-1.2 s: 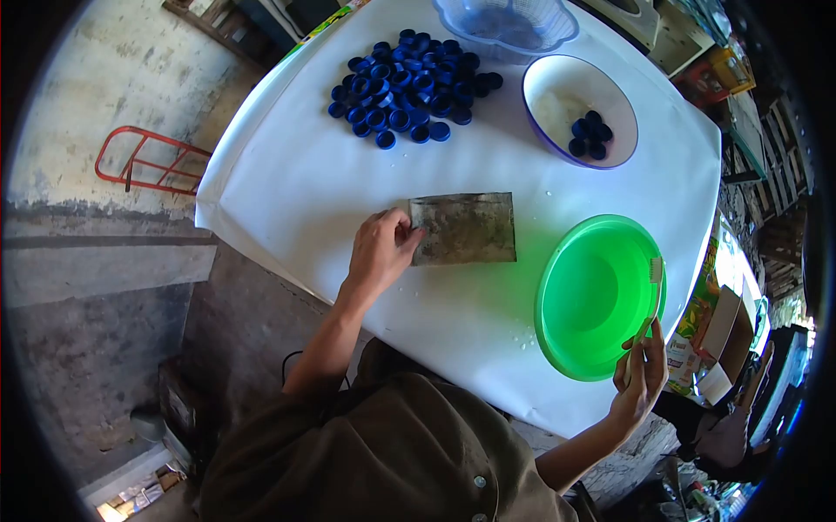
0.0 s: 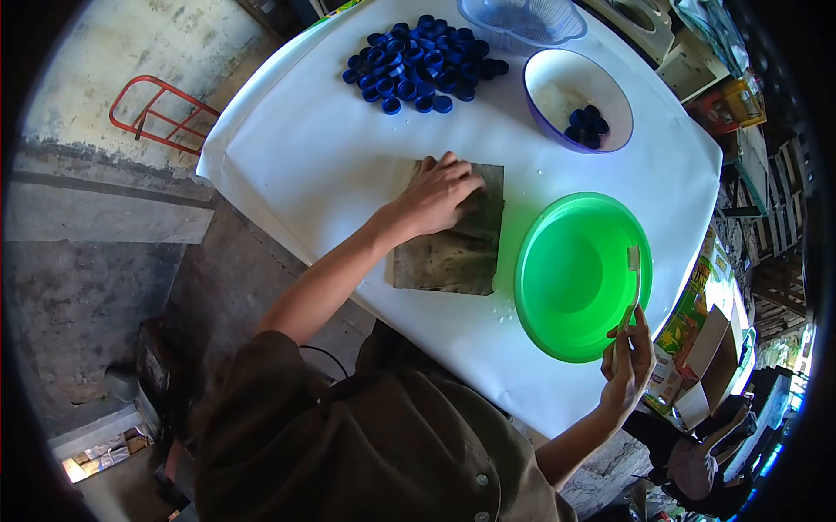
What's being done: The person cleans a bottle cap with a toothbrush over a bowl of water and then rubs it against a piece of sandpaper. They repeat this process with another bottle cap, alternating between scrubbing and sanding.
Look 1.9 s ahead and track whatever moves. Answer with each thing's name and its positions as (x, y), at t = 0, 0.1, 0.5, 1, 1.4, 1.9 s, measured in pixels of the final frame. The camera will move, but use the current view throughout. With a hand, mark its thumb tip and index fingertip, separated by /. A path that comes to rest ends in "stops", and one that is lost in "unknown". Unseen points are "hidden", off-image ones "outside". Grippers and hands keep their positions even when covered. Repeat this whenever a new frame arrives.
left hand: (461, 203)/(474, 191) (464, 202)/(471, 194) (475, 196)/(480, 185) (477, 171)/(473, 161) (475, 272)/(472, 261) (424, 191)/(396, 190)

